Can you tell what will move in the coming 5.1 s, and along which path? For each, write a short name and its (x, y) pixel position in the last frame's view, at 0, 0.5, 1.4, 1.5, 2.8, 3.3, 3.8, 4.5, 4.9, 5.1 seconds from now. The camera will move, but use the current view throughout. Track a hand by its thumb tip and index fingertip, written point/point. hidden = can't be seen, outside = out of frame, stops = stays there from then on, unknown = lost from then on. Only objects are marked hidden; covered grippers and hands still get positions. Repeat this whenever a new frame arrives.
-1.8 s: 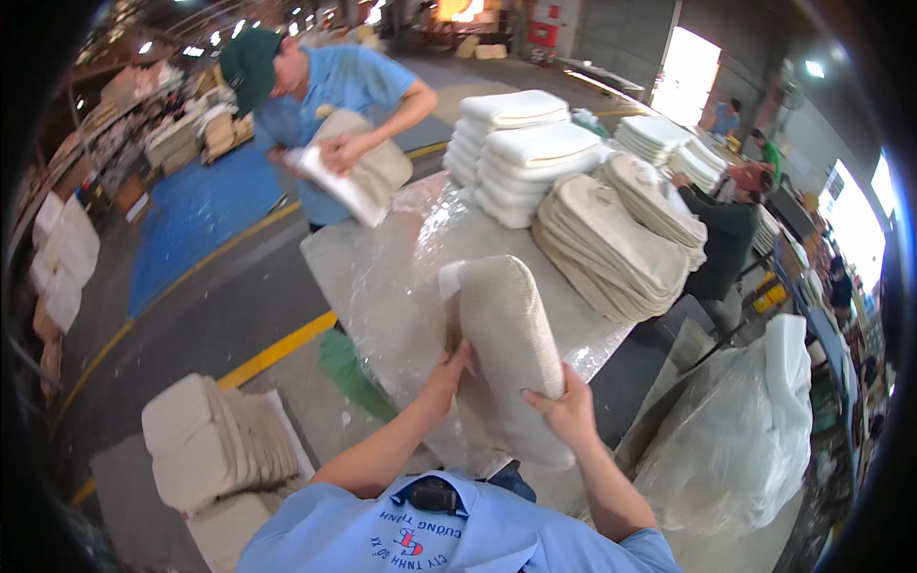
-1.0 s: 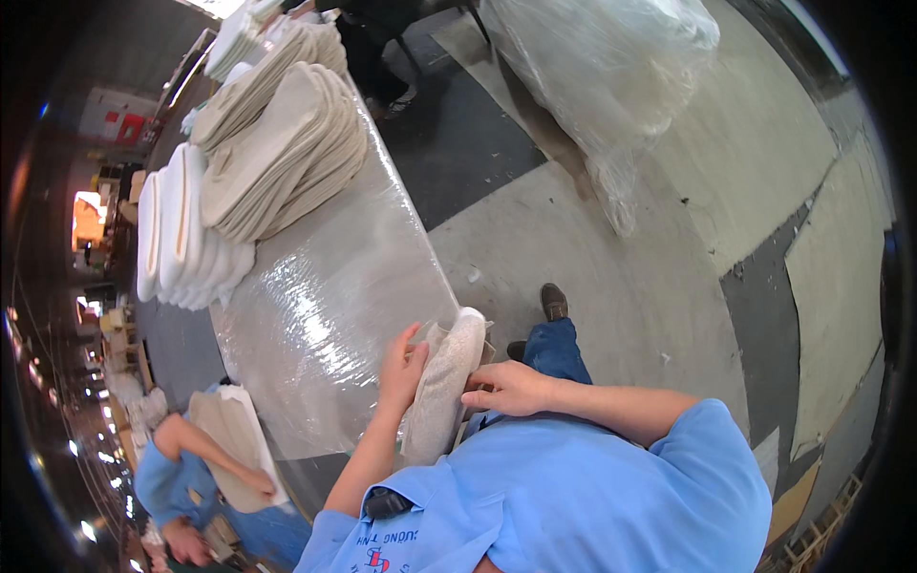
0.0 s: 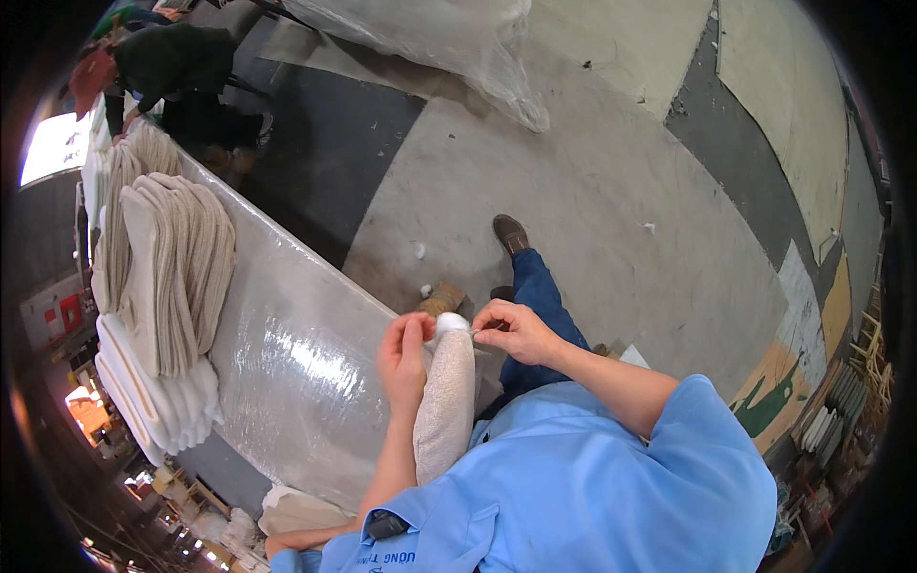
foam-padded panel in beige fabric cover: (446, 401) (441, 408) (448, 410) (449, 408) (506, 392) (516, 395) (503, 389) (512, 389) (496, 390) (482, 386)
left hand: (415, 321)/(428, 319) (467, 324)/(455, 322) (469, 325)/(469, 332) (469, 324)/(468, 331) (491, 306)/(486, 314) (482, 295)/(484, 310) (476, 298)/(477, 318) (497, 292)/(500, 310) (445, 375)/(436, 372) (443, 371)/(431, 371)
right hand: (477, 338)/(477, 330) (463, 315)/(466, 318) (476, 342)/(471, 352) (477, 339)/(472, 350) (502, 292)/(489, 315) (481, 299)/(485, 320) (494, 285)/(484, 311) (487, 279)/(483, 301) (487, 267)/(477, 300) (465, 254)/(460, 292)

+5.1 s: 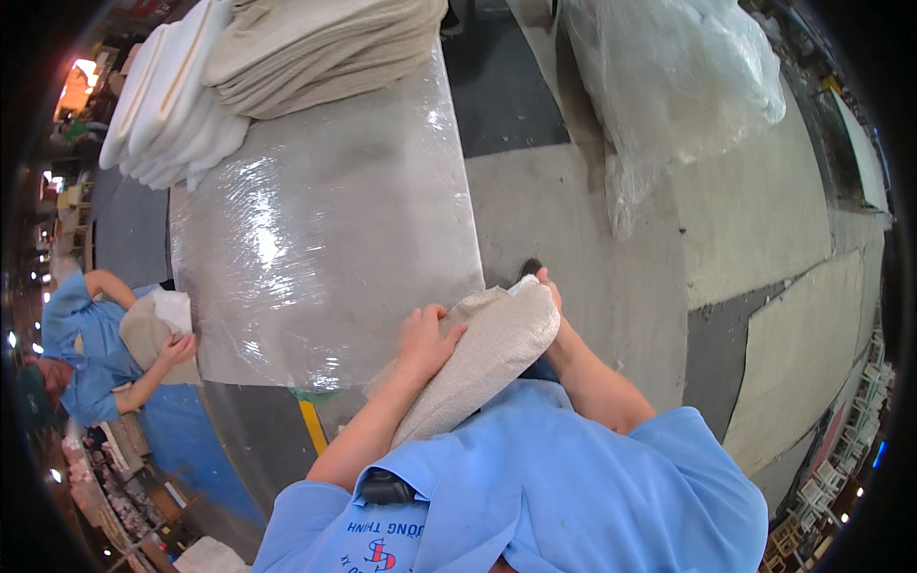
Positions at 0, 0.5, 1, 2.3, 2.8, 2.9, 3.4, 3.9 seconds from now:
foam-padded panel in beige fabric cover: (473, 361) (480, 337) (488, 339) (502, 340) (458, 343) (447, 351) (389, 314) (415, 258)
left hand: (462, 324)/(445, 316) (461, 270)/(450, 275) (481, 262)/(468, 274) (499, 254)/(484, 261) (395, 377)/(385, 370) (386, 387)/(382, 386) (393, 346)/(391, 330) (403, 231)/(429, 233)
right hand: (546, 263)/(517, 283) (552, 260)/(520, 261) (514, 281)/(498, 270) (506, 270)/(496, 268) (544, 269)/(534, 225) (484, 353)/(443, 301) (446, 311)/(446, 274) (411, 389)/(426, 324)

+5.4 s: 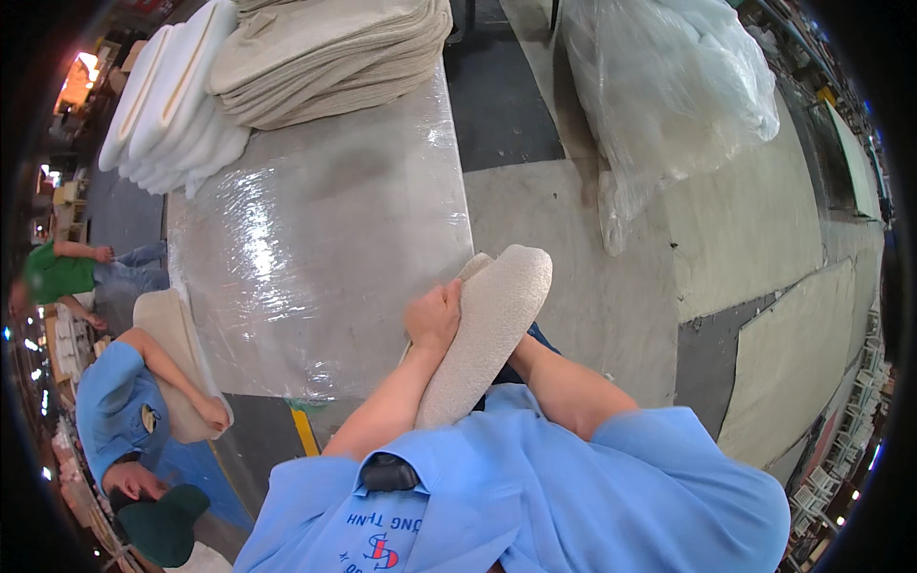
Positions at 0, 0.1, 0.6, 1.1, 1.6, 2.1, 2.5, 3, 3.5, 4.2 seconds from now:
foam-padded panel in beige fabric cover: (484, 337) (487, 338) (484, 333) (489, 351) (492, 352) (500, 360) (459, 344) (484, 331) (493, 335) (486, 322)
left hand: (458, 281)/(445, 302) (460, 283)/(449, 304) (461, 287)/(449, 306) (488, 280)/(473, 297) (484, 277)/(471, 294) (492, 278)/(477, 295) (453, 302)/(452, 325) (445, 287)/(442, 309) (451, 290)/(446, 311) (448, 301)/(445, 316)
right hand: (515, 284)/(492, 287) (507, 281)/(486, 284) (498, 288)/(482, 292) (511, 296)/(495, 294) (507, 296)/(492, 298) (501, 302)/(487, 306) (515, 266)/(498, 277) (495, 283)/(488, 286) (485, 291)/(477, 295) (502, 273)/(491, 275)

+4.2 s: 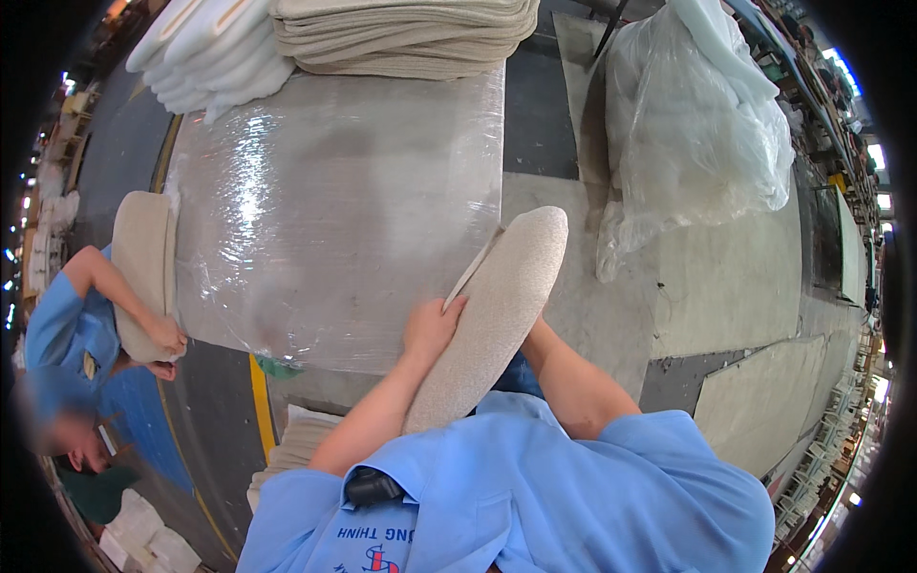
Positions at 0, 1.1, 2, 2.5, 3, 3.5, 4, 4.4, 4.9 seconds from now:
foam-padded panel in beige fabric cover: (490, 318) (481, 312) (508, 293) (426, 398) (415, 423) (388, 438) (356, 436) (306, 498) (355, 470)
left hand: (462, 289)/(452, 304) (482, 244)/(465, 263) (467, 176)/(496, 203) (372, 262)/(401, 260) (371, 301)/(406, 270) (314, 321)/(363, 315) (249, 319)/(343, 322) (237, 327)/(311, 225) (201, 308)/(351, 186)
right hand: (513, 274)/(500, 274) (509, 252)/(497, 254) (567, 171)/(549, 204) (409, 299)/(430, 294) (345, 378)/(370, 336) (311, 331)/(360, 335) outside/(122, 304) outside/(152, 365) (290, 396)/(321, 358)

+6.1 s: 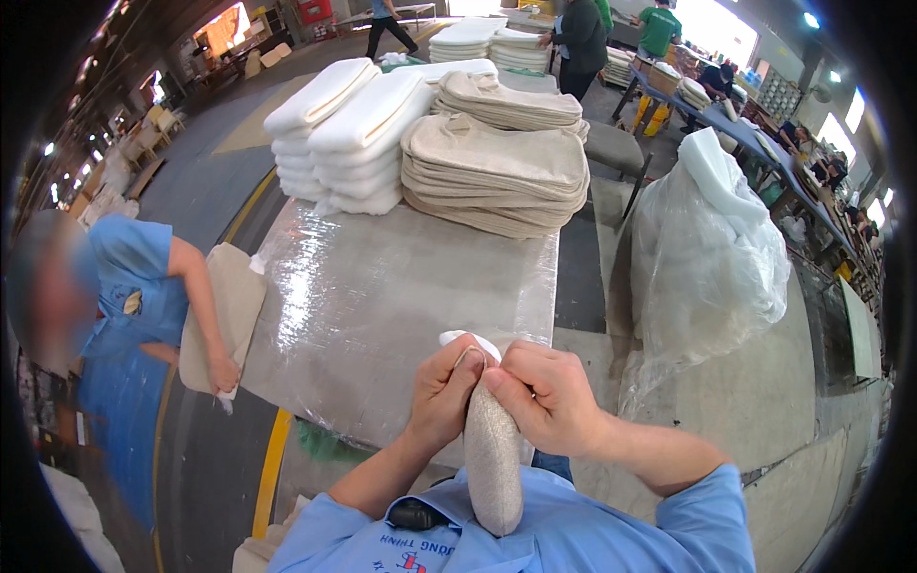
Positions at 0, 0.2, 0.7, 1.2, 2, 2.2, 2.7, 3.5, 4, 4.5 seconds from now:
foam-padded panel in beige fabric cover: (491, 447) (485, 449) (554, 413) (548, 408) (495, 375) (493, 374) (488, 368) (469, 344) (445, 309) (444, 319)
left hand: (475, 353)/(489, 375) (471, 347)/(481, 374) (573, 345)/(572, 322) (459, 348)/(447, 343) (471, 324)/(472, 328) (465, 324)/(467, 326) (471, 292)/(476, 295) (428, 275)/(434, 280) (413, 280)/(418, 279) (418, 280)/(420, 283)
right hand: (486, 377)/(505, 389) (484, 373)/(497, 391) (606, 366)/(631, 303) (621, 448)/(633, 415) (544, 276)/(534, 280) (483, 262)/(478, 271) (469, 265)/(467, 270) (441, 260)/(443, 262) (436, 268)/(436, 266) (431, 268)/(427, 270)

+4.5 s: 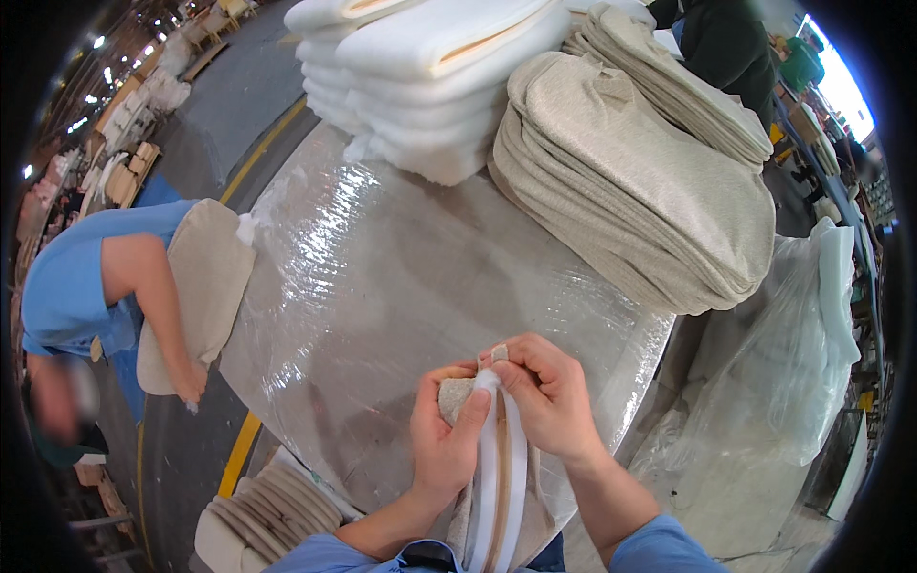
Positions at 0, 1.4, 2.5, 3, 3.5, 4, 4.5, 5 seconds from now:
foam-padded panel in beige fabric cover: (494, 480) (480, 464) (502, 446) (507, 478) (521, 501) (537, 527) (541, 551) (525, 534)
left hand: (475, 390)/(478, 384) (473, 460)/(466, 444) (510, 444)/(521, 433) (520, 514)/(531, 495) (443, 444)/(464, 403) (468, 511)/(460, 472) outside/(507, 534) outside/(513, 529)
right hand: (505, 366)/(496, 363) (482, 436)/(480, 430) (494, 332)/(463, 387) (517, 406)/(466, 415) (576, 387)/(507, 412) (700, 473)/(637, 463) (643, 538)/(618, 513) (609, 479)/(578, 480)

